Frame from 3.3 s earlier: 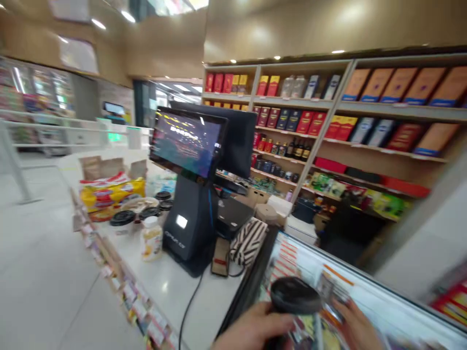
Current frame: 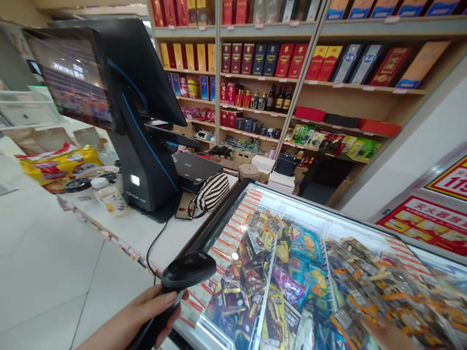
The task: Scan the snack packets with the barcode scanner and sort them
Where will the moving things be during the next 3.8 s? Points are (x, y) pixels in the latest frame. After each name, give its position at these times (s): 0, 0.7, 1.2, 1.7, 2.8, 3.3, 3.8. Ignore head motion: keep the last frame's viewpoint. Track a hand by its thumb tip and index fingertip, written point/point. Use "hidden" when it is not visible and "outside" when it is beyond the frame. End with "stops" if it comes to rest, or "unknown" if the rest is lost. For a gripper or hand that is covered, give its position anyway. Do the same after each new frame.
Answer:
black handheld barcode scanner: (180, 282) (196, 289) (182, 283) (194, 281) (257, 274) (278, 291) (300, 311)
clear snack packet with orange edges: (350, 325) (275, 239) (250, 238) (265, 240) hidden hidden hidden
clear snack packet with orange edges: hidden hidden hidden hidden hidden (341, 277) (350, 301)
left hand: (180, 290)/(178, 307) (190, 299)/(188, 311) (184, 295)/(181, 311) (190, 290)/(192, 300) (263, 285)/(253, 295) unknown
right hand: (365, 331)/(358, 323) (285, 232)/(279, 230) (256, 229)/(253, 230) (276, 237)/(275, 236) (364, 308)/(359, 300) (343, 292)/(348, 285) (350, 301)/(345, 293)

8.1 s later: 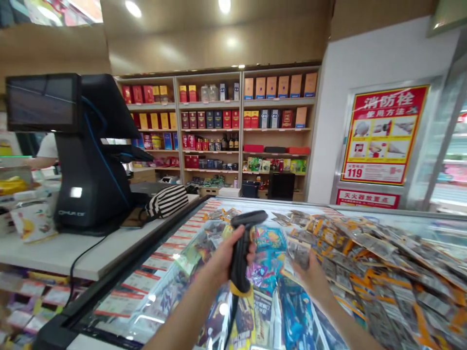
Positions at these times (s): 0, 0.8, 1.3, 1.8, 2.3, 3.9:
black handheld barcode scanner: (243, 238) (256, 246) (241, 237) (226, 228) (246, 241) (250, 239)
clear snack packet with orange edges: (297, 256) (300, 244) (296, 247) (253, 222) hidden hidden
left hand: (244, 227)/(258, 236) (255, 245)/(264, 256) (245, 234)/(250, 244) (230, 224)/(237, 228) (248, 239)/(256, 247) (250, 240)/(252, 254)
right hand: (297, 256)/(300, 247) (297, 250)/(298, 239) (292, 248)/(295, 238) (254, 217)/(255, 215) unknown

